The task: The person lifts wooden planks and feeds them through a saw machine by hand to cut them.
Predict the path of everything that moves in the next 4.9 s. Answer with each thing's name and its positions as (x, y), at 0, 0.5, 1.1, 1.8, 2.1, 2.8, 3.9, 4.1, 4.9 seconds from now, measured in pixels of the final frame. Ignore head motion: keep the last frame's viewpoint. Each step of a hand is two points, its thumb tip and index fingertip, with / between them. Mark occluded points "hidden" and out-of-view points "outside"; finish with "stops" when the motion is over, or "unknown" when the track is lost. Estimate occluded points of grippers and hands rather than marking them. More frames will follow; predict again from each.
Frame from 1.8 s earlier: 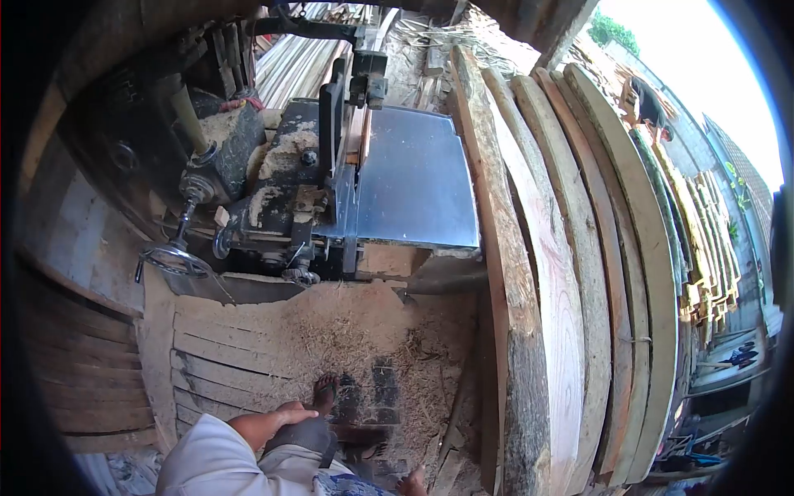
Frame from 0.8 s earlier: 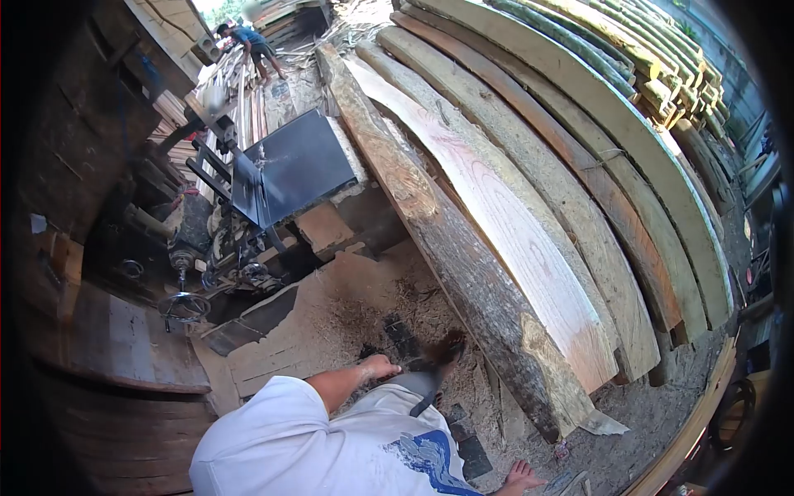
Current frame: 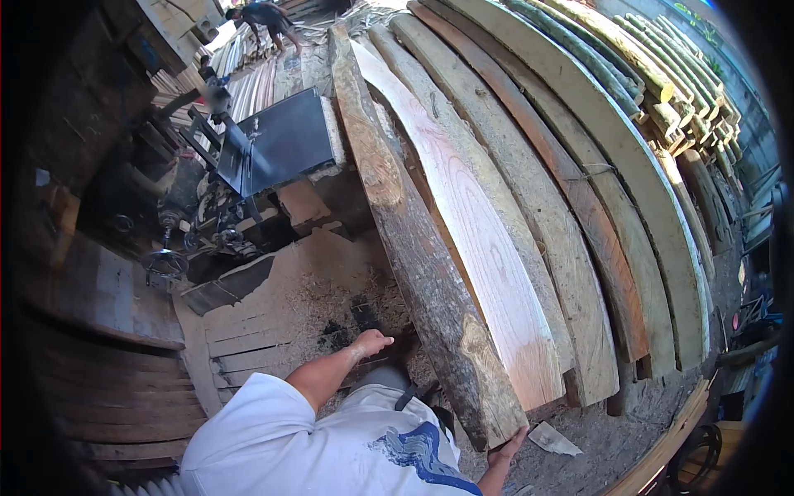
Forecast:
long bark-edged wooden slab: (397, 213) (404, 239) (397, 235) (379, 207) (345, 233) (324, 315) (294, 256) (300, 256) (327, 278)
left hand: (393, 340)/(383, 349) (385, 403)/(374, 401) (379, 432)/(367, 424) (361, 395)/(361, 394) (352, 359)/(361, 340) (331, 393)/(327, 367) (332, 396)/(318, 362) (336, 392)/(316, 358) (358, 418)/(345, 390)
right hand: (529, 428)/(514, 416) (529, 425)/(517, 412) (528, 426)/(512, 410) (523, 431)/(505, 415) (476, 450)/(454, 434) (407, 452)/(385, 455) (399, 440)/(389, 441) (398, 428)/(390, 430) (404, 422)/(389, 420)

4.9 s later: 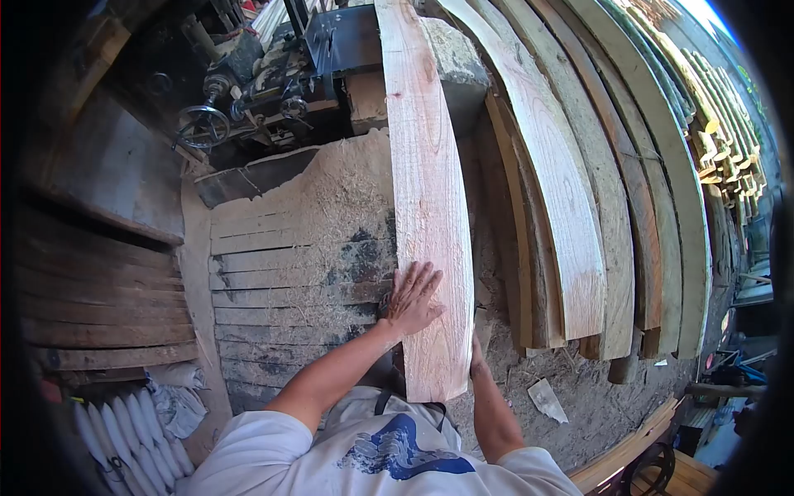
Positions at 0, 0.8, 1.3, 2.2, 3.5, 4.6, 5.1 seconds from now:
long bark-edged wooden slab: (424, 155) (428, 184) (417, 97) (431, 76) (420, 128) (388, 151) (355, 228)
left hand: (443, 307)/(437, 269) (407, 358)/(416, 328) (335, 187)/(332, 188) (282, 74)/(273, 75) (347, 188)/(342, 189) (389, 343)/(409, 341) (353, 398)/(380, 392)
right hand: (476, 324)/(451, 324) (455, 360)/(464, 346) (452, 221)/(463, 233) (468, 226)/(469, 248) (493, 234)/(463, 241) (428, 293)/(409, 294) (390, 354)/(374, 350)

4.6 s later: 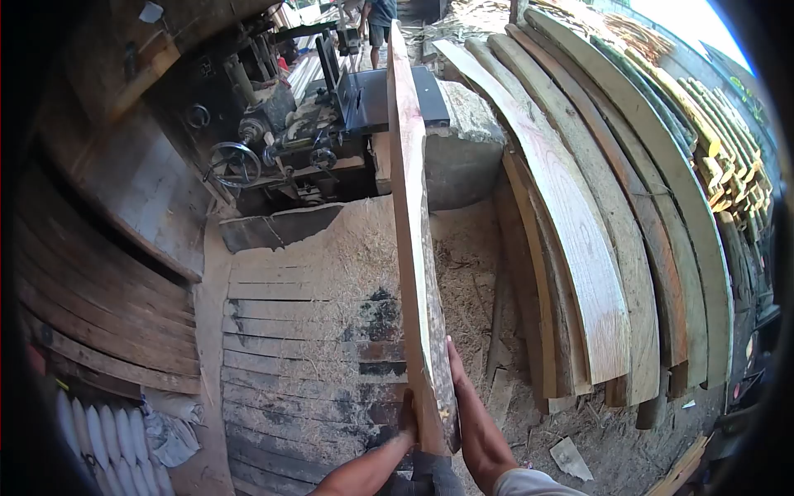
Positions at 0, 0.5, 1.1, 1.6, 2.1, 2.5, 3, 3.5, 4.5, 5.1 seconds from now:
long bark-edged wooden slab: (411, 198) (377, 267) (376, 357) outside outside hidden hidden hidden hidden hidden
left hand: (405, 390)/(425, 390) (361, 445)/(391, 442) outside outside unknown
right hand: (447, 338)/(428, 340) (405, 399)/(388, 396) outside/(390, 491) outside unknown

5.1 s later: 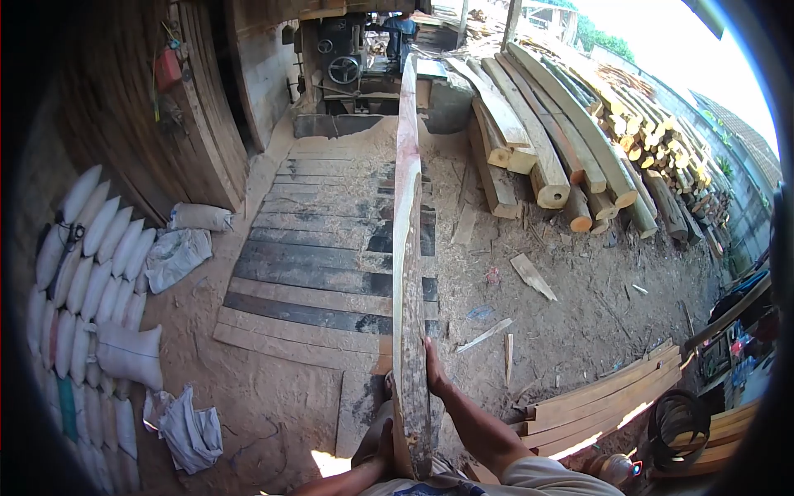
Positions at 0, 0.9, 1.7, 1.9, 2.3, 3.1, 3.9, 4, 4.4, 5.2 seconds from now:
long bark-edged wooden slab: (408, 192) (407, 159) (407, 147) (407, 143) (407, 134) (410, 117) (408, 98) (409, 99) (408, 92) (408, 79)
left hand: (394, 419)/(421, 422) (391, 359)/(416, 363) (386, 326)/(410, 333) (392, 313)/(415, 320) (394, 293)/(417, 301) (400, 240)/(420, 251) (398, 198)/(412, 203) (399, 201)/(413, 205) (400, 172)/(410, 178) (401, 134)/(411, 140)
right hand: (429, 338)/(408, 340) (429, 287)/(418, 296) (426, 263)/(419, 270) (427, 247)/(419, 255) (425, 227)/(417, 237) (426, 187)/(418, 198) (422, 143)/(414, 153) (421, 145)/(414, 154) (420, 129)/(414, 137) (418, 108)/(412, 115)

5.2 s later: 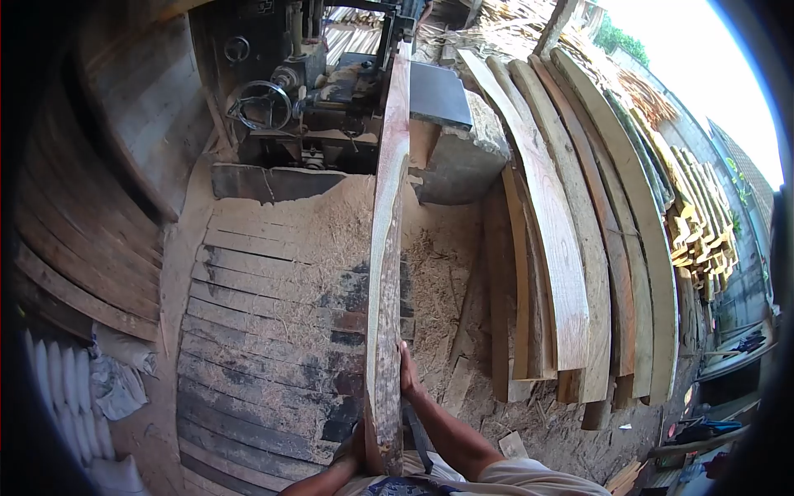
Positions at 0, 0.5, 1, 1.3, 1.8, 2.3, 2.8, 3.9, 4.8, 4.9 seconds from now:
long bark-edged wooden slab: (390, 192) (393, 148) (397, 117) (398, 103) (399, 99) (397, 82) (400, 75) (400, 74) (408, 62) (408, 62)
left hand: (362, 418)/(383, 417) (367, 340)/(387, 344) unknown
right hand: (406, 344)/(390, 340) (407, 260)/(398, 264) (409, 195)/(396, 205) (411, 162)/(397, 174) (411, 128)/(401, 139) (406, 100)/(406, 108) (405, 96)/(405, 96) (407, 72)/(408, 75) (454, 159)/(443, 162) (453, 164)/(441, 166)

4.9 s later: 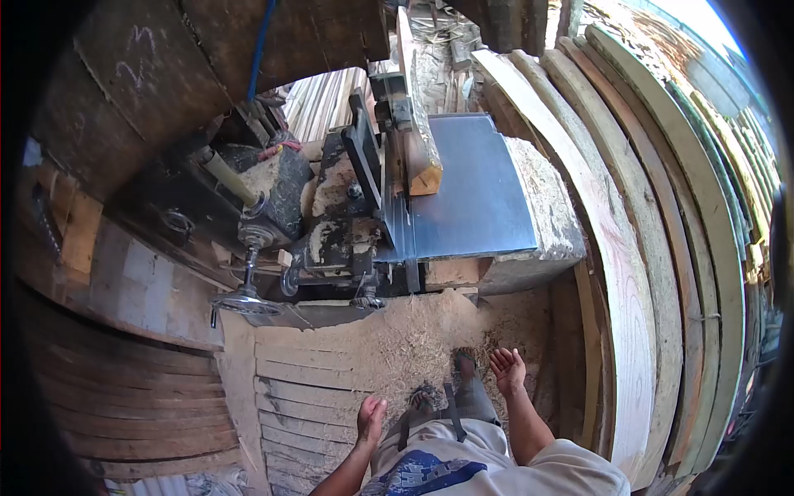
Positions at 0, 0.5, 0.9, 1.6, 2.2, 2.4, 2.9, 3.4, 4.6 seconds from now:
long bark-edged wooden slab: (417, 124) (417, 124) (471, 284) (505, 278) (488, 258) stops
left hand: (381, 401)/(372, 397) (433, 322)/(424, 316) (488, 457)/(481, 443) (499, 467)/(489, 462) (376, 262)/(370, 266) (347, 284)/(341, 286) (374, 301)/(359, 295) (348, 296)/(353, 297) (358, 286)/(352, 278)
right hand: (515, 350)/(499, 350) (501, 382)/(493, 375) (511, 421)/(499, 421) (540, 474)/(517, 480) (418, 407)/(424, 408) (426, 366)/(427, 372) (388, 249)/(391, 240) (366, 296)/(370, 301) (364, 302)/(378, 296)

